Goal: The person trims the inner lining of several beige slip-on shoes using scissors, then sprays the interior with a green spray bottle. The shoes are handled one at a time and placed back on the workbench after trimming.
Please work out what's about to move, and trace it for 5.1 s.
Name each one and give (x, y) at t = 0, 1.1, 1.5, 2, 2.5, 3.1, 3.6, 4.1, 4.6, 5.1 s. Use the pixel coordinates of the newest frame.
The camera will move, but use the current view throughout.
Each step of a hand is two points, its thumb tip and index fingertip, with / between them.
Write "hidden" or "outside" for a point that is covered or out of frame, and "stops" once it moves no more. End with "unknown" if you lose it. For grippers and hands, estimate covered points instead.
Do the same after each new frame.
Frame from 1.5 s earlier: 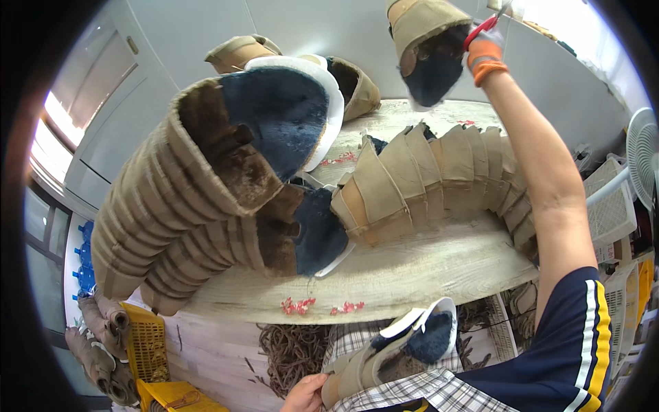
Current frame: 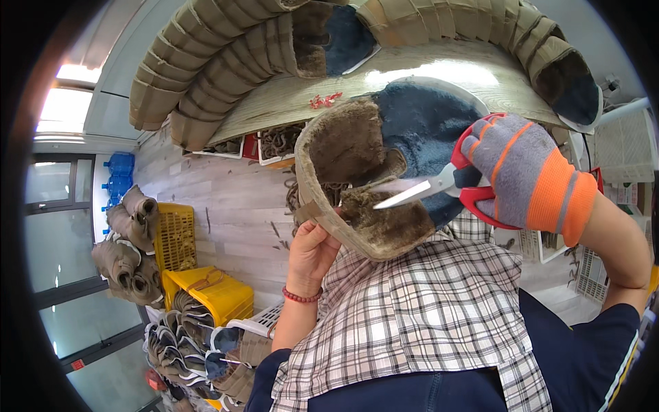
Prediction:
red-handled scissors: (451, 181) (395, 180) (436, 160) (503, 150) (468, 174) (442, 185) (466, 174) (466, 174) (557, 174) (416, 167)
short stack of nested beige shoe uppers: hidden hidden hidden hidden (387, 184) (406, 185) (411, 178) (413, 180) (464, 202) (464, 202)
beige fur-lined shoe upper: (381, 170) (373, 177) (380, 175) (452, 153) (453, 167) (464, 178) (474, 170) (475, 173) (492, 179) hidden
beige fur-lined shoe upper: outside outside outside outside outside outside outside hidden (381, 150) (368, 169)
left hand: (319, 229)/(327, 211) (320, 231)/(328, 215) (321, 231)/(328, 215) (394, 210)/(399, 193) (360, 207)/(373, 191) (369, 192)/(377, 191) outside unknown
right hand: (470, 187)/(467, 157) (429, 177)/(424, 153) (461, 167)/(461, 140) (454, 199)/(463, 139) (443, 193)/(445, 167) (433, 195)/(423, 184) (449, 169)/(438, 171) (457, 175)/(444, 175) (541, 188)/(545, 157) (448, 170)/(448, 141)

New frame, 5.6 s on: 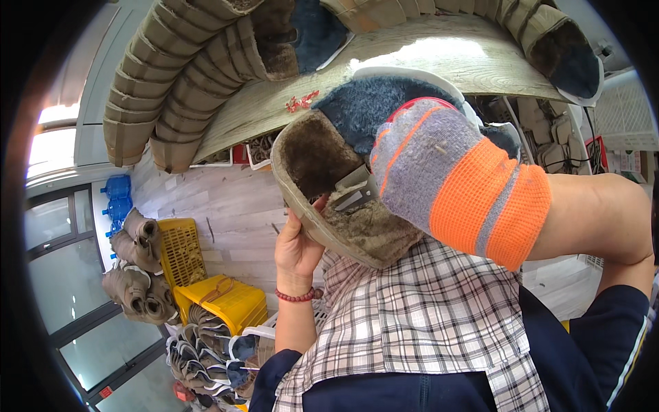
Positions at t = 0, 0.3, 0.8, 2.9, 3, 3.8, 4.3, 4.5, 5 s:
red-handled scissors: (362, 190) (389, 181) (535, 155) (476, 155) (477, 156) (453, 151) (415, 153) (406, 157) (424, 142)
short stack of nested beige shoe uppers: (453, 203) (453, 203) (453, 203) (414, 166) (414, 166) (458, 234) stops
beige fur-lined shoe upper: (352, 175) (359, 168) (492, 137) (475, 169) (477, 169) hidden hidden hidden hidden
beige fur-lined shoe upper: outside outside outside hidden hidden (389, 165) (386, 176) (386, 178) (399, 172)
left hand: (287, 216)/(304, 198) (286, 218)/(303, 195) (333, 130)/(355, 117) outside outside (318, 246)/(310, 234) (353, 248)/(335, 234) (360, 252)/(341, 235) (363, 247)/(346, 231)
right hand: (401, 190)/(394, 170) (430, 183)/(426, 162) (483, 161)/(503, 121) (473, 150)/(446, 160) (475, 153)/(447, 162) (496, 160)/(485, 127) (441, 168)/(460, 136) (435, 175)/(457, 142) (460, 170)/(471, 124)

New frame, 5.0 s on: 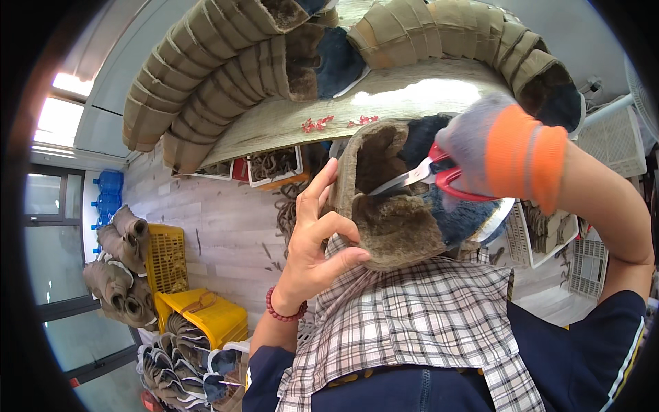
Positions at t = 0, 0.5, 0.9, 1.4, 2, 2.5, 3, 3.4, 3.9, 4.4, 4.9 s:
red-handled scissors: (427, 170) (371, 142) (569, 190) (502, 203) (461, 226) (491, 226) (520, 213) (491, 186) (470, 198) (461, 217) (486, 195)
short stack of nested beige shoe uppers: (455, 248) (455, 248) (455, 248) (423, 210) (423, 212) (438, 205) (426, 216) (430, 217) (423, 219) (420, 224) (426, 193)
beige fur-lined shoe upper: (407, 194) (425, 183) (510, 155) (489, 210) (488, 232) (492, 216) (483, 223) (471, 209) (475, 210) (485, 223) (496, 200)
left hand: (371, 257)/(356, 243) (370, 229)/(331, 154) (282, 205)/(285, 193) (352, 206)/(364, 196) (354, 212)/(362, 207) (363, 186)/(360, 178) (447, 202)/(452, 166) (435, 202)/(447, 168) (435, 189)/(442, 162) (446, 192)/(446, 168) (348, 13)/(351, 10)
right hand: (457, 195)/(468, 157) (346, 175)/(365, 171) (531, 184)/(540, 150) (484, 221)/(478, 196) (438, 232)/(440, 208) (465, 233)/(464, 211) (498, 244)/(483, 208) (470, 209)/(464, 179) (461, 208)/(465, 186) (437, 222)/(436, 204) (486, 200)/(463, 192)

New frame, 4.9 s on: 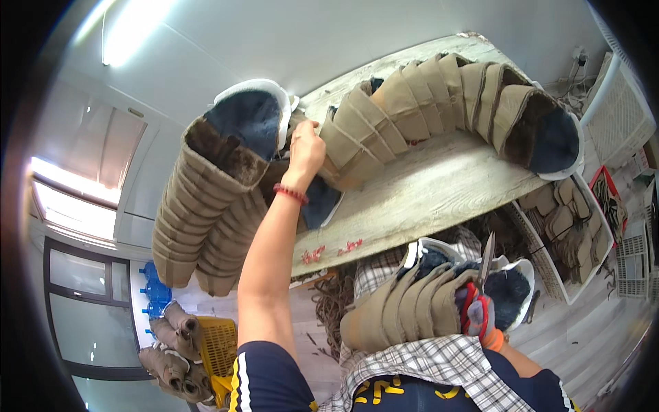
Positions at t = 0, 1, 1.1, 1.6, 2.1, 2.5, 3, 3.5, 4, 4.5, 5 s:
red-handled scissors: (479, 294) (486, 286) (485, 285) (490, 301) (429, 328) (390, 344) (402, 336) (407, 345) (412, 342) (403, 338) (551, 377)
short stack of nested beige shoe uppers: (417, 307) (423, 299) (421, 300) (422, 316) (412, 379) (412, 379) (412, 379) (412, 379) (412, 379) (412, 379) (425, 356)
beige fur-lined shoe upper: (489, 297) (495, 295) (494, 295) (501, 304) hidden hidden hidden hidden hidden hidden hidden
beige fur-lined shoe upper: hidden (329, 53) (323, 30) (321, 197) (375, 320) (371, 328) (378, 324) (380, 327) (379, 323) (366, 326) (540, 371)
left hand: (311, 131)/(314, 124) (310, 48)/(316, 40) (298, 26)/(301, 17) (219, 231)/(230, 219) (310, 342)/(319, 331) (308, 346)/(317, 331) (325, 340)/(333, 326) (353, 364)/(355, 353) (358, 366)/(361, 353) (298, 336)/(310, 328) (465, 317)/(461, 275)
right hand: (475, 303)/(457, 293) (472, 296)/(458, 295) (470, 297)/(458, 296) (481, 315)/(473, 311) (454, 334)/(441, 323) (408, 347)/(414, 329) (417, 342)/(415, 326) (427, 351)/(420, 333) (431, 350)/(427, 331) (383, 368)/(390, 329) (526, 363)/(552, 333)

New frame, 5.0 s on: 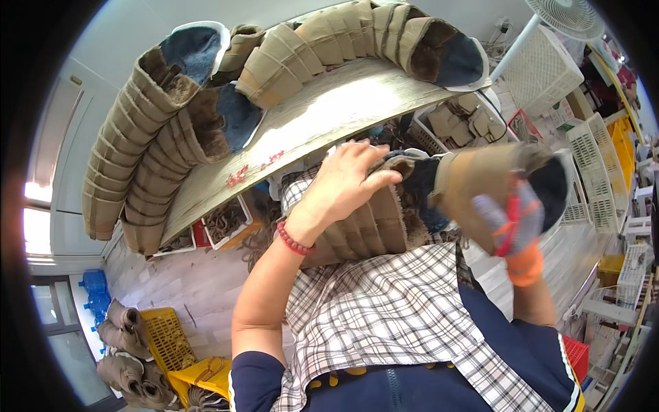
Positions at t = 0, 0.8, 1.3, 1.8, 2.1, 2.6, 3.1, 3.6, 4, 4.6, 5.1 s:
red-handled scissors: (512, 211) (409, 194) (416, 199) (432, 200) (465, 170) (298, 211) (300, 207) (353, 115) (514, 183) (424, 219) (460, 216)
short stack of nested beige shoe uppers: (366, 225) (343, 209) (353, 208) (351, 200) (363, 237) (363, 237) (363, 237) (363, 237) (358, 202) (351, 198) (369, 211)
beige fur-lined shoe upper: (494, 194) (420, 201) (429, 197) (437, 185) (429, 193) hidden hidden hidden hidden hidden hidden
beige fur-lined shoe upper: (241, 47) (241, 47) (245, 36) (229, 66) (293, 200) (289, 221) (293, 221) (324, 153) (500, 173) (448, 220) (466, 206)
left hand: (395, 179)/(382, 145) (340, 152)/(352, 144) (237, 22)/(235, 19) (147, 143)/(151, 128) (236, 261)/(236, 247) (256, 273)/(248, 250) (259, 272)/(249, 247) (280, 219)/(273, 191) (411, 207)/(417, 187) (393, 200)/(393, 188) (238, 75)/(238, 76)
right hand: (476, 201)/(489, 166) (386, 218)/(381, 201) (399, 221)/(392, 213) (421, 209)/(415, 201) (446, 177)/(445, 164) (328, 208)/(318, 189) (334, 205)/(326, 183) (336, 158)/(356, 137) (485, 189)/(484, 162) (399, 230)/(399, 202) (441, 223)/(437, 210)

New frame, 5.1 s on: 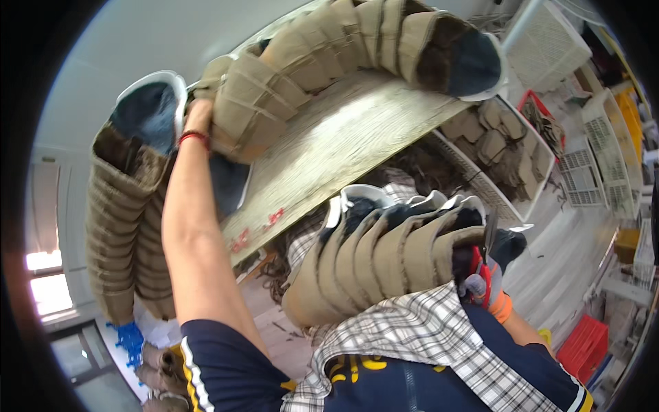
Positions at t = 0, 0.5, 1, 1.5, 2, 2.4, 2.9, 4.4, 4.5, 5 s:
red-handled scissors: (483, 265) (472, 264) (511, 271) (384, 288) (358, 302) (342, 295) (342, 299) (479, 262) (478, 260) (454, 249)
short stack of nested beige shoe uppers: (386, 266) (381, 266) (376, 287) (404, 345) (404, 345) (404, 345) (404, 345) (380, 269) (380, 266) (367, 270)
beige fur-lined shoe upper: (489, 252) (488, 252) (477, 270) hidden hidden hidden hidden hidden hidden hidden
beige fur-lined shoe upper: (213, 78) (195, 24) (264, 194) (320, 298) (319, 302) (316, 303) (315, 307) (498, 275) (501, 273) (472, 248)
left hand: (217, 109)/(218, 109) (190, 41)/(176, 46) (173, 237)/(186, 233) (258, 323)/(270, 320) (268, 325)/(274, 322) (269, 327)/(275, 324) (268, 330)/(273, 329) (297, 317)/(301, 301) (301, 316)/(305, 298) (291, 325)/(298, 306)
right hand: (463, 278)/(459, 255) (454, 280)/(454, 257) (491, 288)/(496, 261) (413, 291)/(400, 272) (389, 295)/(383, 279) (374, 294)/(370, 269) (378, 294)/(372, 269) (452, 294)/(442, 263) (450, 295)/(438, 262) (430, 271)/(420, 244)

